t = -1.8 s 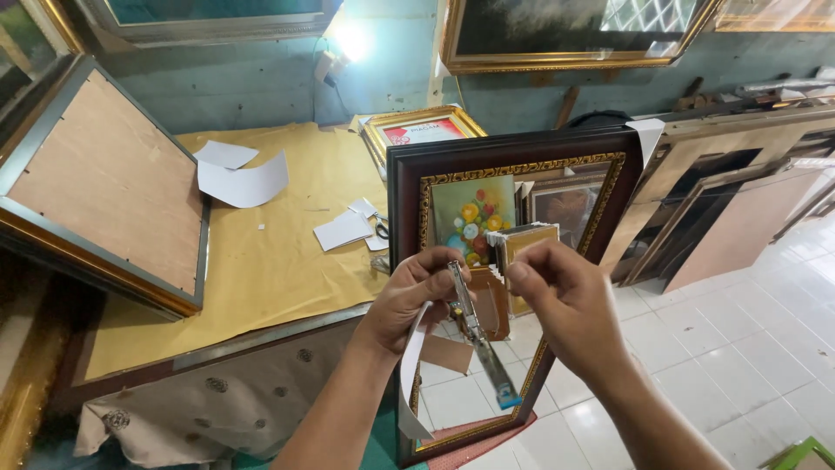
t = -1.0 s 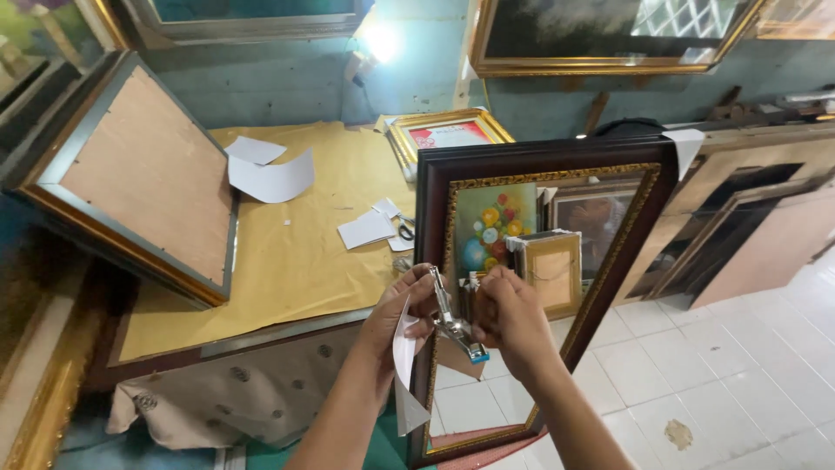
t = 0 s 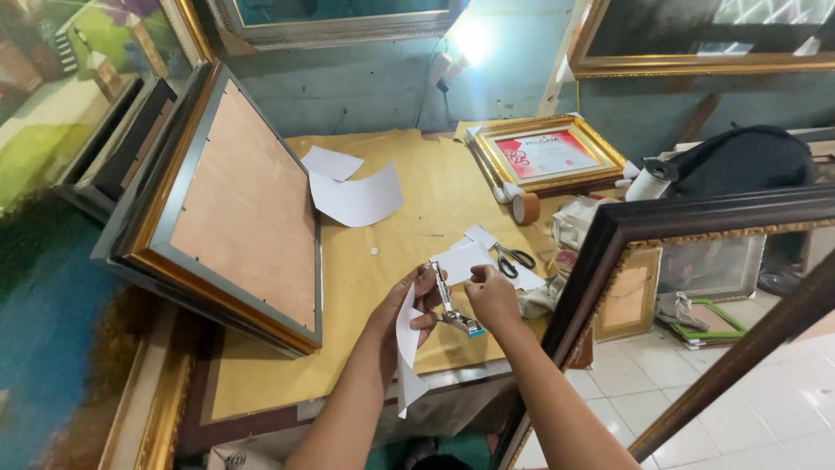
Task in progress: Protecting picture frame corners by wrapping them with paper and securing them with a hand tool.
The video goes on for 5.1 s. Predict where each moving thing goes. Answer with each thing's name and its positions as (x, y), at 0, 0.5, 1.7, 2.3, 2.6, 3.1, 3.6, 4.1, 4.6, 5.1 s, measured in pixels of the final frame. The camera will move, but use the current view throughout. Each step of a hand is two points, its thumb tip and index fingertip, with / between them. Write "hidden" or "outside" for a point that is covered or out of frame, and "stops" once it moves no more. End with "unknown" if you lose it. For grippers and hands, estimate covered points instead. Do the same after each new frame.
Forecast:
metal stapler with blue tips: (451, 309) (413, 247) (413, 208) (411, 202) (416, 212) (418, 216) (411, 206) (408, 199) (404, 190) (388, 197)
curved white paper piece: (408, 352) (381, 278) (383, 233) (383, 226) (391, 237) (396, 243) (387, 232) (388, 225) (392, 221) (382, 221)
large black-handled scissors: (506, 256) (506, 256) (506, 256) (506, 256) (506, 256) (489, 228) (431, 187) (430, 191) (420, 183) (430, 183)
left hand: (433, 271)/(429, 273) (398, 217)/(396, 221) (400, 180)/(393, 182) (400, 174)/(393, 177) (404, 185)/(401, 190) (405, 191)/(400, 195) (399, 178)/(392, 182) (399, 172)/(390, 176) (397, 169)/(392, 170) (389, 170)/(385, 175)
right hand: (467, 283)/(473, 273) (462, 221)/(459, 211) (411, 174)/(418, 179) (428, 170)/(433, 173) (492, 233)/(495, 222) (486, 208)/(489, 215) (421, 164)/(425, 174) (419, 171)/(429, 175) (412, 167)/(421, 172) (424, 162)/(431, 164)

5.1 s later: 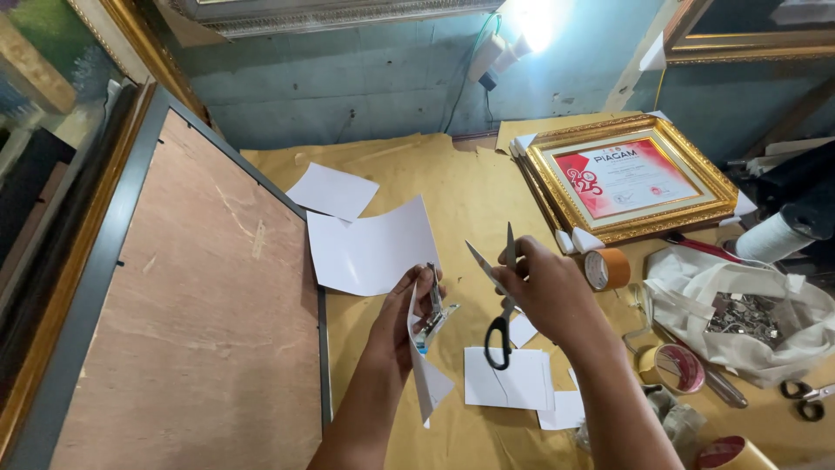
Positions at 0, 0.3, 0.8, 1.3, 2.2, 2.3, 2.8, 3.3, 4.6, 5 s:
metal stapler with blue tips: (433, 317) (435, 306) (450, 305) (478, 316) (469, 402) (479, 414) outside outside outside outside
curved white paper piece: (425, 363) (438, 356) (462, 368) (450, 434) outside outside outside outside outside outside
large black-handled scissors: (502, 298) (513, 336) (529, 346) stops
left hand: (435, 271)/(427, 274) (435, 273)/(426, 278) (449, 281)/(439, 288) (461, 356)/(466, 319) (476, 420)/(475, 394) (490, 441)/(488, 413) outside outside outside outside
right hand: (497, 273)/(506, 268) (501, 319)/(515, 306) (453, 312)/(458, 308) (480, 314)/(486, 304) (493, 419)/(483, 405) (499, 439)/(482, 416) outside outside outside outside

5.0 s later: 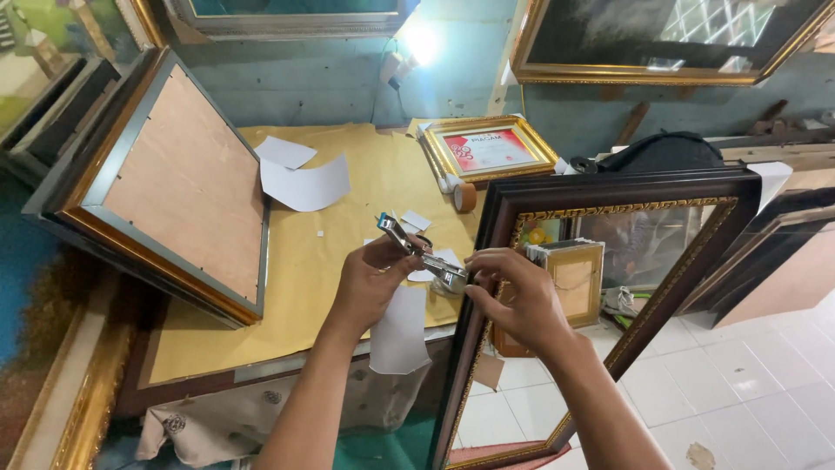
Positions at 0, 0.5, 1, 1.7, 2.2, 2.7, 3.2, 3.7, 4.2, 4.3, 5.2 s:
metal stapler with blue tips: (420, 253) (421, 257) (427, 261) (427, 263) (474, 271) (522, 321) (543, 184) (531, 197) (560, 226) (575, 245) outside
curved white paper piece: (399, 332) (402, 339) (399, 348) (400, 343) (437, 362) (466, 270) (502, 192) (494, 200) (517, 236) (530, 259) outside
left hand: (426, 258)/(425, 239) (428, 264)/(425, 247) (437, 273)/(434, 257) (439, 272)/(436, 253) (461, 304)/(458, 290) (384, 233)/(417, 254) (520, 217)/(486, 210) (525, 214)/(501, 195) (539, 247)/(516, 215) (559, 269)/(540, 223) outside
right hand: (468, 290)/(466, 267) (460, 294)/(468, 269) (450, 289)/(448, 238) (459, 282)/(462, 269) (462, 279)/(460, 266) (496, 292)/(506, 284) (534, 196)/(532, 160) (540, 205)/(513, 174) (560, 237)/(542, 201) (568, 259)/(558, 214) outside/(820, 400)

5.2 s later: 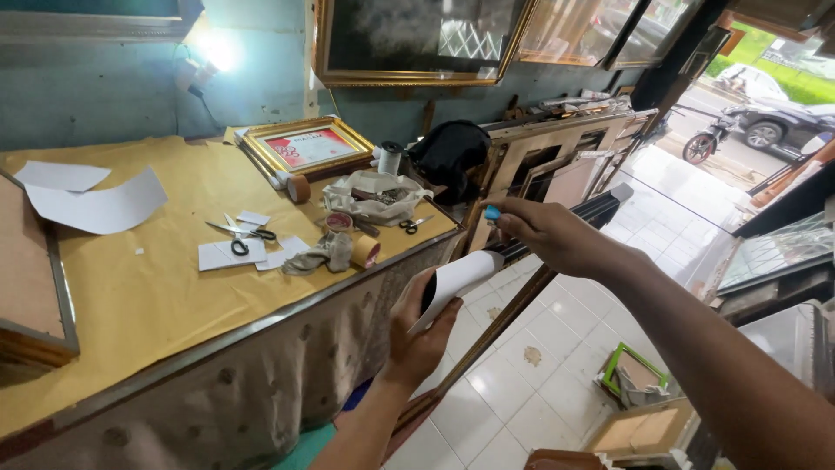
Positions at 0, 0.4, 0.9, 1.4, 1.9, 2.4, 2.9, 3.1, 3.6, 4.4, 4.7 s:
metal stapler with blue tips: (498, 225) (579, 305) (634, 446) (632, 443) (631, 441) (630, 438) (608, 412) (608, 415) (548, 374) (437, 304) (375, 278)
curved white paper piece: (457, 281) (526, 364) outside outside outside outside (567, 447) (552, 433) (450, 284) (345, 201) (332, 187)
left hand: (457, 299)/(442, 271) (537, 397)/(519, 360) outside outside outside outside outside/(547, 436) (550, 463)/(535, 420) (446, 312)/(434, 286) (361, 212)/(347, 198) (344, 197)/(327, 178)
right hand: (501, 216)/(488, 210) (575, 322)/(567, 291) (633, 441)/(611, 412) outside/(613, 465) outside outside/(605, 409) (625, 436)/(601, 394) (602, 402)/(577, 359) (548, 329)/(537, 298) (442, 264)/(424, 260) (379, 242)/(365, 233)

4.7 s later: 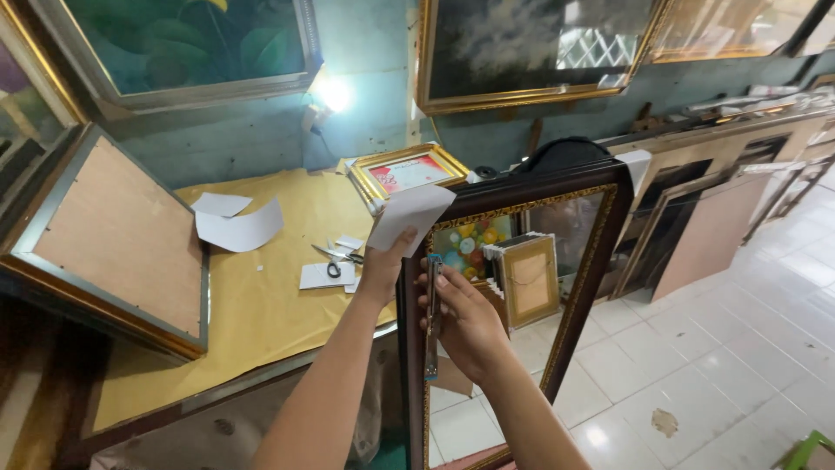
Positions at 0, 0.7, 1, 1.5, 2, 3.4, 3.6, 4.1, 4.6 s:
metal stapler with blue tips: (432, 317) (396, 298) (329, 269) (239, 208) (242, 175) (236, 177) (234, 183) (219, 181) (216, 176)
curved white paper piece: (410, 215) (374, 200) (283, 282) (254, 288) stops
left hand: (412, 228)/(401, 208) (371, 209)/(369, 205) (286, 276)/(280, 279) (225, 207)/(230, 207) (231, 165)/(233, 164) (235, 185)/(234, 171) (233, 184)/(230, 174) (226, 174)/(221, 167) (226, 170)/(222, 165)
right hand: (437, 279)/(426, 268) (387, 264)/(379, 264) (323, 244)/(315, 242) (236, 212)/(236, 211) (240, 170)/(232, 175) (243, 176)/(241, 167) (254, 178)/(249, 173) (246, 170)/(250, 172) (232, 169)/(232, 165)

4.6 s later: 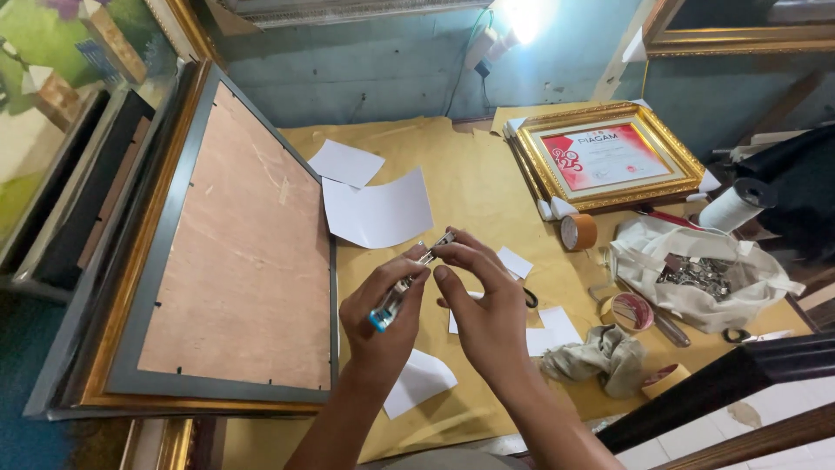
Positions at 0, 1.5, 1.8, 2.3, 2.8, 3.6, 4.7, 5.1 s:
metal stapler with blue tips: (410, 281) (407, 284) (432, 306) (410, 325) (399, 323) (412, 286) (377, 292) (374, 316)
left hand: (427, 270)/(425, 265) (415, 281)/(413, 278) (444, 299)/(451, 297) (415, 324)/(419, 324) (403, 322)/(409, 323) (414, 286)/(424, 285) (390, 295)/(382, 290) (385, 322)/(378, 315)
right hand: (439, 269)/(436, 252) (456, 282)/(448, 253) (454, 272)/(427, 272) (463, 292)/(466, 284) (465, 301)/(462, 297) (448, 260)/(432, 253) (444, 301)/(444, 293) (427, 331)/(426, 323)

